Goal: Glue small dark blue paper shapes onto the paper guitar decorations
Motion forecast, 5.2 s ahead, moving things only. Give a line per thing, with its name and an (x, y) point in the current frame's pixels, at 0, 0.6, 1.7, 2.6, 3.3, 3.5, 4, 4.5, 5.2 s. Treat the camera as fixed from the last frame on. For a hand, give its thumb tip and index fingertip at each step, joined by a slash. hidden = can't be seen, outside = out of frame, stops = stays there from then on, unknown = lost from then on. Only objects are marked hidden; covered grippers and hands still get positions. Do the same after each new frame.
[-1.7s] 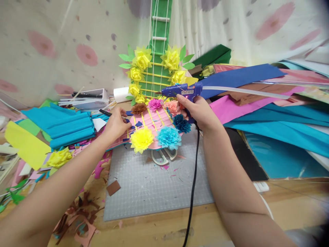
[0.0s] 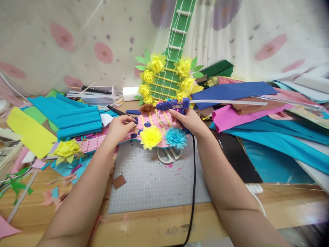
blue hot glue gun: (175, 106) (175, 105) (174, 106) (169, 111) (160, 118) stops
small dark blue paper shape: (136, 121) (126, 117) (138, 124) (133, 121) (137, 122) stops
left hand: (134, 123)/(137, 122) (127, 118)/(122, 114) (137, 125)/(135, 124) (133, 123)/(133, 122) (139, 122)/(136, 121) stops
right hand: (168, 110)/(174, 120) (168, 109)/(174, 119) (167, 111)/(174, 120) (162, 117)/(166, 121) (156, 125)/(156, 121) (155, 125)/(157, 122) (155, 125)/(157, 122) (155, 124)/(161, 125) (156, 126)/(156, 121)

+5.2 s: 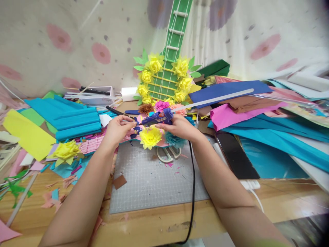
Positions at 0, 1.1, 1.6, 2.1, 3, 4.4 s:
blue hot glue gun: (159, 118) (191, 97) (192, 96) (192, 96) (203, 92) (202, 92)
small dark blue paper shape: (137, 123) (132, 121) (130, 122) (129, 121) (139, 113) (136, 119)
left hand: (140, 123)/(133, 121) (133, 124)/(129, 121) (130, 131)/(128, 127) (129, 121)/(123, 115) (140, 114)/(137, 115) (142, 120)/(140, 115)
right hand: (155, 126)/(155, 121) (183, 103)/(189, 111) (184, 102)/(187, 110) (185, 101)/(188, 110) (195, 96)/(197, 107) (194, 96)/(195, 107)

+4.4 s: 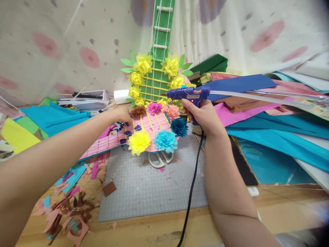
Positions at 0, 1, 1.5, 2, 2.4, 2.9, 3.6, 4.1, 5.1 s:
left hand: (133, 124)/(131, 119) (135, 114)/(133, 117) (131, 120)/(133, 118) (132, 121)/(132, 123) (132, 123)/(129, 125) (131, 126)/(128, 126) (129, 118)/(128, 117) (127, 127)/(132, 124) (125, 126)/(129, 126)

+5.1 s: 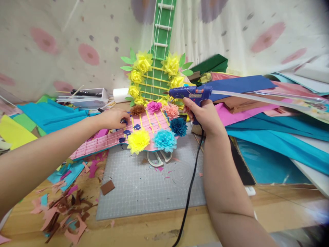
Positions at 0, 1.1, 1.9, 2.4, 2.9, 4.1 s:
blue hot glue gun: (191, 93) (191, 93) (188, 94) (169, 103) (157, 110) (153, 115)
left hand: (124, 125)/(128, 125) (129, 126)/(129, 125) (121, 120)/(123, 116) (125, 129)/(124, 130) (127, 132)/(125, 129) (126, 132)/(119, 124)
right hand: (182, 98)/(186, 110) (182, 97)/(186, 110) (179, 99)/(184, 111) (160, 109)/(170, 119) (150, 117)/(159, 122) (145, 122)/(150, 124)

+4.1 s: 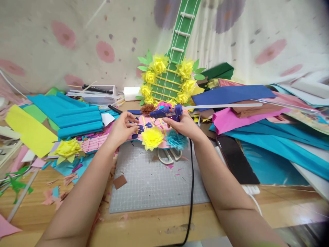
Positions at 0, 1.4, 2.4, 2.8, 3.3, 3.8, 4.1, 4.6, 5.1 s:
blue hot glue gun: (168, 113) (167, 113) (164, 117) (163, 118) (163, 118) (163, 117) (164, 117) (163, 119) (166, 116)
right hand: (161, 119)/(164, 122) (161, 120)/(167, 125) (159, 124)/(158, 120) (159, 125)/(157, 122) (158, 126)/(156, 121) (159, 125)/(158, 121) (160, 124)/(159, 121) (159, 126)/(157, 121) (162, 123)/(161, 120)

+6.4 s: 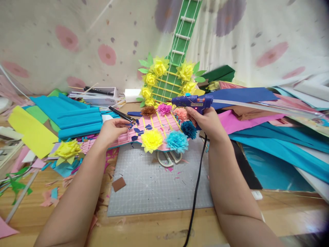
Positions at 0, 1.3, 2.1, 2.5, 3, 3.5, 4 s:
blue hot glue gun: (194, 102) (201, 99) (201, 99) (202, 98) stops
left hand: (131, 129)/(131, 124) (134, 123)/(136, 119) (137, 123)/(139, 119) (138, 122)/(140, 118) (137, 124)/(141, 117) (139, 123)/(140, 117) (139, 122)/(142, 109)
right hand: (185, 107)/(191, 116) (190, 104)/(197, 115) (191, 104)/(196, 115) (192, 103)/(195, 114) (193, 102)/(196, 114) stops

